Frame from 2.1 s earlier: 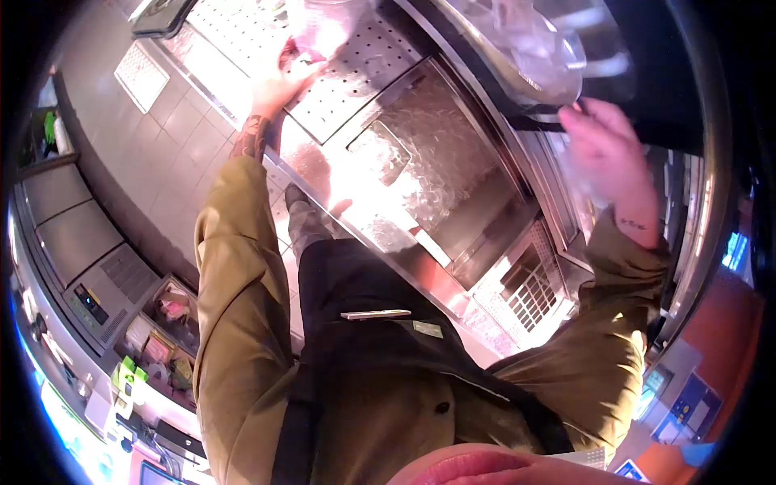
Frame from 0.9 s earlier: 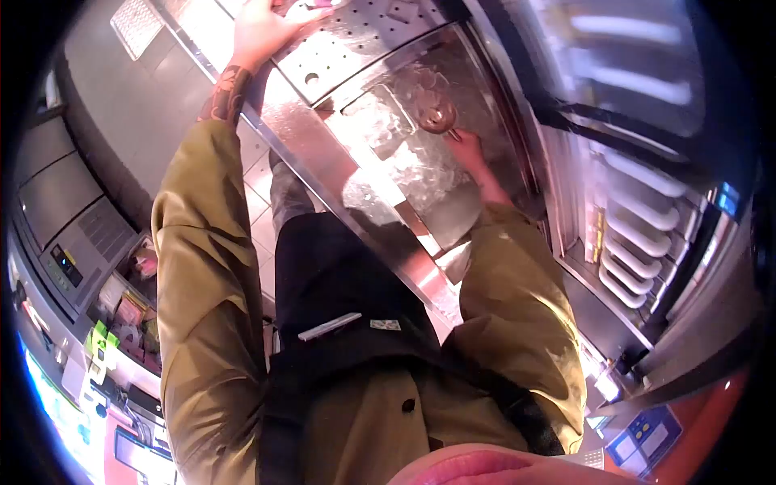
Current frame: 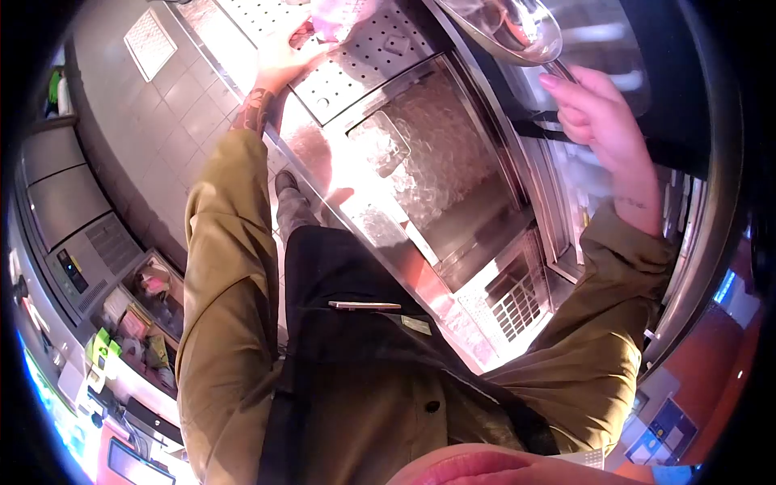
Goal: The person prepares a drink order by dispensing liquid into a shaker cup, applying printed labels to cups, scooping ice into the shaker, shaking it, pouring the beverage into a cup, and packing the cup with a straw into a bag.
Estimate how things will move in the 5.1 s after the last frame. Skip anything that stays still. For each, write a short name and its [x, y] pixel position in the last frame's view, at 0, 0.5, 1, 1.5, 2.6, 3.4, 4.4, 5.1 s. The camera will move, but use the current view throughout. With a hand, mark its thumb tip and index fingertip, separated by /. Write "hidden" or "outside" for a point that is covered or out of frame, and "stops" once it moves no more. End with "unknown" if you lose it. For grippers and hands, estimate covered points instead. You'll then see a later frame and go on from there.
metal ice scoop: [512, 27] [490, 40] [390, 147] [386, 142] stops
clear plastic shaker cup: [339, 16] outside outside outside outside outside hidden outside
translucent domed shaker lid: hidden hidden outside hidden [123, 79] outside outside [142, 216]
left hand: [329, 45]/[312, 19] [303, 44]/[291, 18] unknown
right hand: [545, 77]/[566, 98] [512, 109]/[513, 112] [400, 159]/[414, 176] outside outside [153, 5]/outside outside outside

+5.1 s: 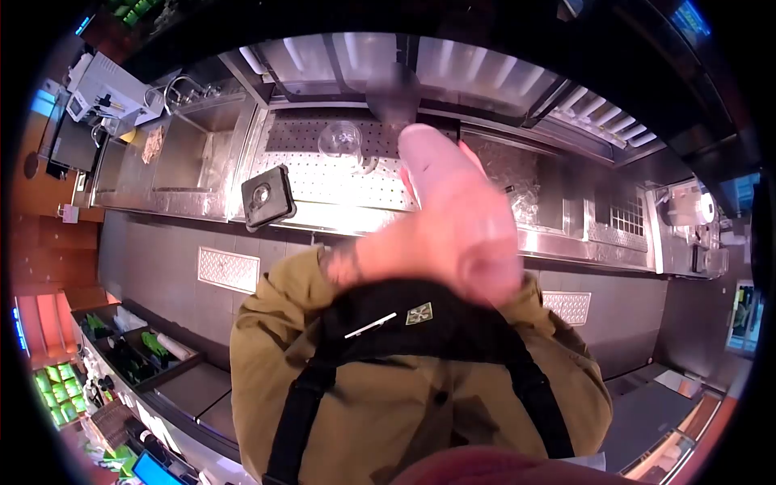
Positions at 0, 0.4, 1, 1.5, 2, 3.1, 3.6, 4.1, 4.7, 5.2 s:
clear plastic shaker cup: [436, 167] [432, 166] [408, 170] [386, 168] [377, 154] [365, 147] [368, 146] [372, 146] [381, 144] [383, 139]
translucent domed shaker lid: [485, 257] [486, 217] [446, 240] [388, 159] [368, 129] [323, 115] stops
left hand: [444, 206]/[461, 189] [486, 239]/[503, 218] [427, 229]/[444, 191] [394, 160]/[391, 137] [378, 135]/[370, 115] [303, 101]/[307, 96] [309, 100]/[312, 95] [306, 104]/[316, 97] [295, 104]/[316, 94] [294, 103]/[314, 94]
right hand: [470, 171]/[447, 154] [470, 173]/[442, 154] [412, 187]/[419, 156] [406, 185]/[429, 161] [369, 185]/[405, 146] [391, 175]/[378, 125] [398, 173]/[378, 124] [398, 172]/[376, 122] [405, 169]/[380, 123] [404, 164]/[376, 118]

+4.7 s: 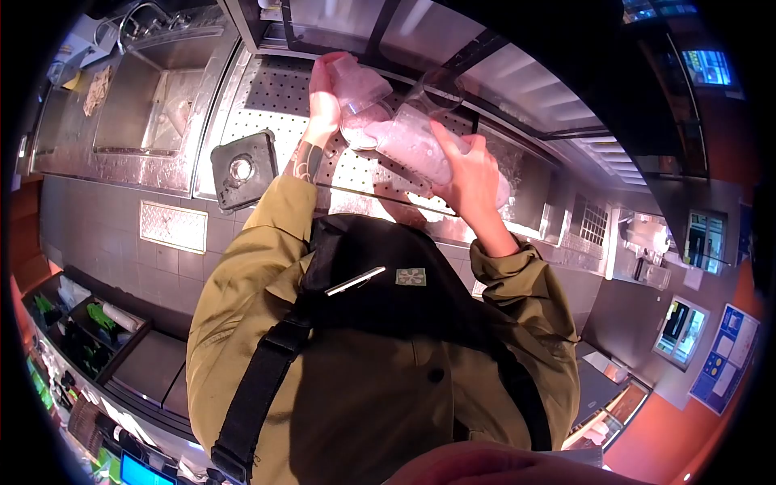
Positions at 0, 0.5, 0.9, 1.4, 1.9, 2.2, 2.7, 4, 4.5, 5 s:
clear plastic shaker cup: [427, 148] [436, 147] [446, 143] [419, 141] [170, 118] [148, 130] [138, 109] hidden hidden hidden
translucent domed shaker lid: [358, 84] [357, 83] [354, 82] [348, 84] [114, 173] [110, 224] [164, 163] [152, 138] [99, 83] [167, 126]
clear plastic drink cup: [363, 126] [363, 126] [363, 126] [363, 126] [363, 126] [363, 126] [363, 126] [182, 158] [109, 149] [48, 196]
left hand: [314, 62]/[343, 54] [313, 61]/[343, 54] [310, 61]/[340, 51] [299, 68]/[331, 56] [118, 161]/[111, 156] [106, 228]/[110, 206] [139, 159]/[145, 144] [203, 152]/[185, 130] [118, 157]/[115, 149] [55, 192]/[46, 190]
right hand: [445, 181]/[437, 126] [450, 180]/[439, 122] [466, 168]/[439, 112] [432, 187]/[446, 125] [174, 102]/[167, 111] [149, 107]/[151, 114] [158, 146]/[158, 148] [164, 160]/[146, 111] [99, 97]/[96, 66] [155, 131]/[167, 121]

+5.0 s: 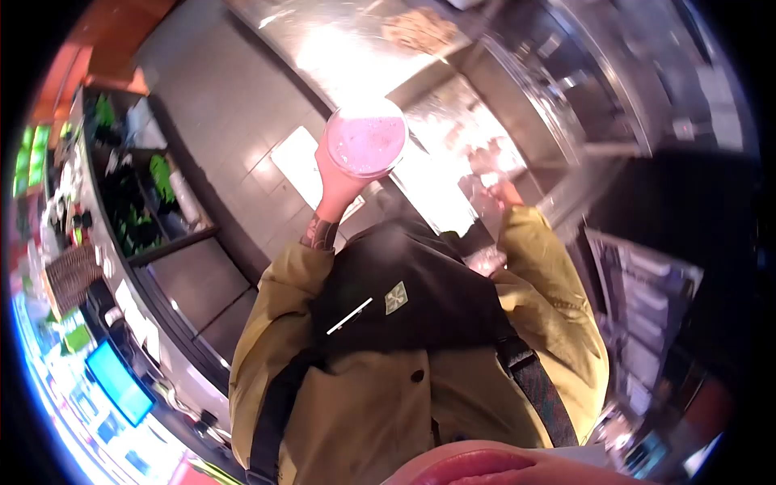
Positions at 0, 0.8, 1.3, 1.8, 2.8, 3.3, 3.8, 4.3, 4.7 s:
clear plastic drink cup: [366, 139] [99, 274] [74, 284] [71, 273] [87, 237] stops
black barcode scanner: hidden [82, 222] [82, 222] [70, 241] [83, 222] stops
clear plastic cup lid: hidden hidden hidden hidden [50, 269] [70, 243] [82, 244] stops
left hand: [393, 159]/[355, 115] [103, 263]/[97, 272] [77, 278]/[73, 287] [71, 262]/[71, 275] [80, 232]/[83, 244] [84, 250]/[89, 255] [86, 248]/[90, 247] [84, 251]/[88, 249] [74, 251]/[78, 258]
right hand: [476, 182]/[484, 178] [139, 146]/[142, 137] [79, 220]/[67, 216] [66, 235]/[60, 242] [48, 273]/[46, 267] [68, 240]/[70, 249] [82, 243]/[79, 248] [70, 223]/[70, 228] [62, 204]/[63, 205]

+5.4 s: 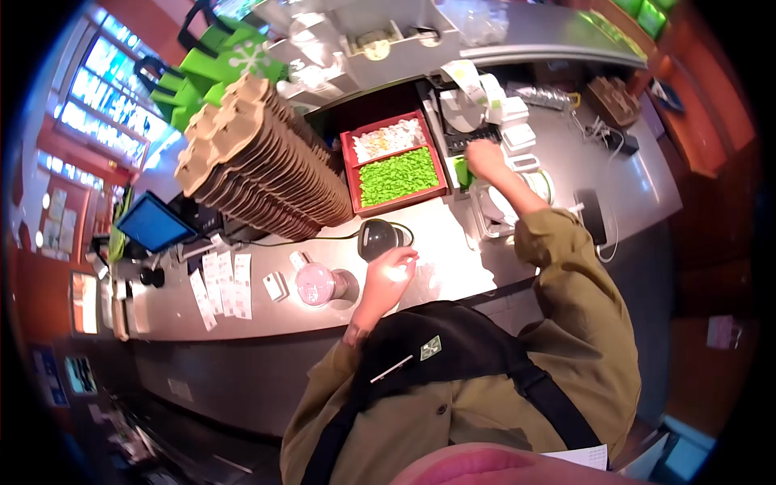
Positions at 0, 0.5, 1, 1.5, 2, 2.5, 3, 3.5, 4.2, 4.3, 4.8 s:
clear plastic drink cup: [320, 285] [320, 285] [320, 285] [320, 285] [320, 285] [320, 285] [320, 285] [320, 285] [319, 276] [305, 270] [221, 292]
clear plastic cup lid: [314, 284] [314, 284] [314, 284] [314, 284] [314, 284] [314, 284] [314, 284] [314, 284] [313, 273] [298, 268] [214, 291]
green takeaway bag: [464, 171] [476, 159] [533, 130] [378, 276] [240, 376] [231, 377] [143, 356] [227, 338] [254, 274] [253, 269] [222, 306]
left hand: [415, 263]/[417, 253] [470, 184]/[467, 180] [468, 174]/[483, 157] [362, 304]/[378, 298] [219, 366]/[224, 374] [223, 376]/[225, 369] [161, 374]/[156, 369] [209, 346]/[205, 334] [248, 276]/[247, 252] [246, 276]/[244, 252] [222, 313]/[218, 291]
right hand: [472, 157]/[473, 156] [489, 147]/[486, 140] [533, 86]/[513, 77] [366, 184]/[385, 180] [239, 360]/[236, 357] [234, 366]/[229, 353] [172, 348]/[179, 339] [281, 343]/[275, 325] [313, 297]/[287, 262] [295, 296]/[267, 260] [205, 312]/[190, 282]

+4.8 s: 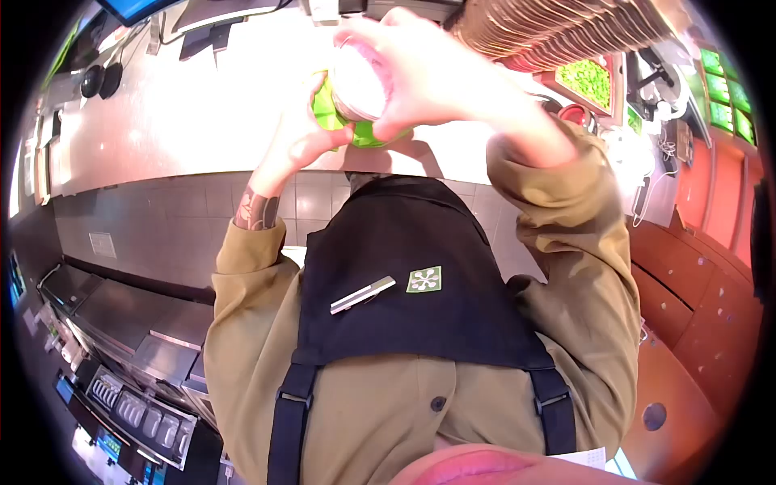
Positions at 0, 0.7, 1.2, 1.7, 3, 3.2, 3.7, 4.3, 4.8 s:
clear plastic drink cup: [360, 82] [334, 101] [363, 101] [351, 92] [348, 92] [348, 92] [348, 92] [348, 92] hidden
clear plastic cup lid: [361, 76] [333, 96] [363, 98] [351, 92] [348, 92] [348, 92] [348, 92] [348, 92] hidden
green takeaway bag: [343, 112] [310, 117] [350, 102] [353, 67] [359, 82] [341, 87] [298, 84] [329, 84] [354, 62]
paper-wrapped straw: hidden hidden hidden hidden hidden hidden [330, 44] [351, 12] [351, 12]
left hand: [351, 126]/[338, 78] [331, 129]/[323, 87] [344, 117]/[338, 78] [325, 88]/[310, 66] [288, 105]/[270, 95] [274, 104]/[251, 90] [262, 79]/[256, 69] [299, 82]/[315, 80] [364, 16]/[374, 28]
right hand: [385, 122]/[348, 36] [339, 125]/[311, 63] [396, 54]/[410, 47] [449, 87]/[443, 13] unknown

